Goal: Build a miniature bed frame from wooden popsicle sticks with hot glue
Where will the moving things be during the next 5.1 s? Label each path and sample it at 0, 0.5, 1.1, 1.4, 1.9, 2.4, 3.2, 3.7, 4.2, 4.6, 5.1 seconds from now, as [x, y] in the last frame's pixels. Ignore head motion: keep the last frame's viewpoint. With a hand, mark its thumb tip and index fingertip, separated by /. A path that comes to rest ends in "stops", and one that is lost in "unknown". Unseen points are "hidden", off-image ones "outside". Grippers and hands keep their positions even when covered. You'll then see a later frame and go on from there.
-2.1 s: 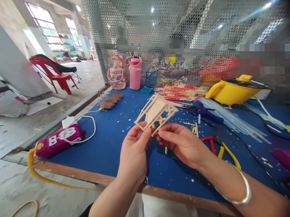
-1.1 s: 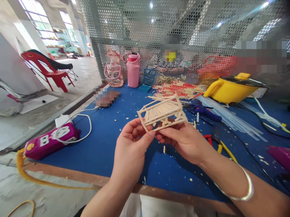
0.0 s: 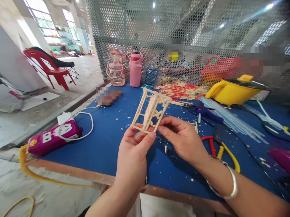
miniature wooden stick bed frame: [151, 112] [149, 117] [150, 117] [152, 117] [150, 117] [152, 116] stops
left hand: [156, 131]/[145, 127] [159, 136]/[144, 127] [160, 136]/[146, 126] [159, 135]/[146, 126] [156, 132]/[145, 127] [156, 130]/[146, 124] [159, 130]/[145, 122] [161, 133]/[147, 123] [158, 133]/[147, 127] stops
right hand: [156, 127]/[156, 126] [158, 127]/[153, 128] [159, 133]/[155, 129] [156, 133]/[157, 130] [155, 135]/[155, 131] [156, 135]/[158, 129] [157, 137]/[159, 130] [158, 135]/[159, 128] [158, 137]/[160, 131] stops

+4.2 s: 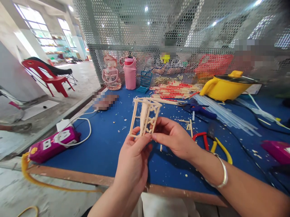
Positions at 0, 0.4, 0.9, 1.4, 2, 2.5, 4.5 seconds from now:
miniature wooden stick bed frame: [145, 118] [144, 117] [144, 117] [146, 116] [145, 114] [144, 112] [145, 114]
left hand: [150, 133]/[140, 127] [149, 131]/[141, 127] [149, 131]/[141, 126] [153, 131]/[145, 124] [149, 129]/[144, 122] [135, 124]/[143, 124] [139, 130]/[145, 128]
right hand: [150, 136]/[152, 130] [150, 136]/[151, 130] [149, 137]/[151, 130] [158, 132]/[157, 124] [175, 116]/[172, 116] [181, 118]/[175, 115] [179, 179]/[179, 176]

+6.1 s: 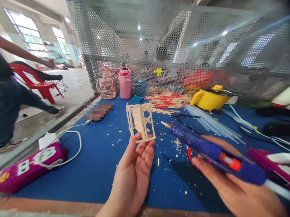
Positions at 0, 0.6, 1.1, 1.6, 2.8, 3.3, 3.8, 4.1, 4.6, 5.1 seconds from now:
blue hot glue gun: [214, 153] [197, 161] [194, 158] [195, 160] [191, 164] [194, 172] [202, 148] [193, 143] [203, 149] [191, 159]
right hand: [195, 157]/[193, 145] [184, 163]/[183, 149] [183, 160]/[180, 147] [182, 162]/[181, 147] [187, 164]/[182, 148] [190, 167]/[182, 151] [190, 160]/[183, 149] [184, 153]/[178, 154] [193, 157]/[187, 149] [185, 160]/[183, 151]

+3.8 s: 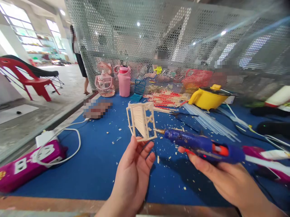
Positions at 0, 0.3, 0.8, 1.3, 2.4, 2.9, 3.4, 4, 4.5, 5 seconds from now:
miniature wooden stick bed frame: [141, 122] [141, 122] [142, 122] [141, 122] [141, 122] [141, 122] [141, 121] [136, 119] [130, 117] [137, 119]
blue hot glue gun: [203, 146] [194, 141] [204, 147] [195, 157] [185, 162] [218, 111] [189, 118] [191, 121] stops
left hand: [135, 136]/[141, 137] [135, 137]/[141, 137] [135, 137]/[141, 138] [135, 137]/[141, 138] [135, 137]/[141, 137] [135, 138]/[140, 138] [134, 136]/[140, 137] [125, 134]/[135, 136] [117, 134]/[127, 134] [126, 135]/[135, 135]
right hand: [190, 157]/[183, 147] [185, 151]/[178, 152] [193, 154]/[187, 147] [186, 157]/[184, 149] [194, 161]/[179, 146] [216, 120]/[217, 108] [190, 123]/[189, 116] [179, 135]/[176, 139] [169, 133]/[163, 132] [165, 139]/[160, 140]

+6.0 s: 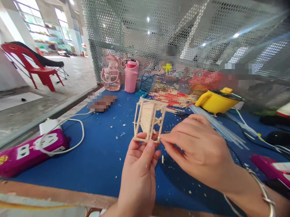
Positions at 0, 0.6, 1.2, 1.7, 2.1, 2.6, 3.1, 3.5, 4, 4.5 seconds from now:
miniature wooden stick bed frame: [150, 120] [148, 122] [150, 123] [148, 124] [145, 119] [147, 139] [182, 124] [188, 136] [182, 128] [188, 134]
left hand: [152, 139]/[146, 136] [153, 139]/[143, 132] [156, 140]/[145, 131] [155, 140]/[143, 133] [156, 141]/[150, 139] [138, 133]/[138, 111] [175, 97]/[186, 112] [182, 113]/[183, 123] [180, 112]/[180, 117] [182, 126]/[183, 129]
right hand: [166, 137]/[165, 143] [166, 136]/[162, 140] [166, 136]/[161, 141] [175, 138]/[170, 132] [162, 133]/[157, 134] [170, 125]/[165, 130] [193, 97]/[185, 87] [188, 105]/[180, 88] [185, 100]/[179, 90] [193, 109]/[190, 104]

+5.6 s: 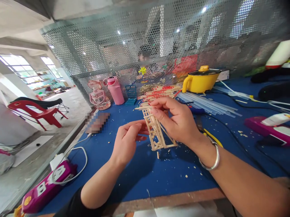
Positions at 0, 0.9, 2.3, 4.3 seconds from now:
miniature wooden stick bed frame: [158, 129] [158, 129] [156, 131] [151, 131]
left hand: [142, 123]/[151, 122] [152, 127]/[132, 108] [123, 113]/[125, 115] unknown

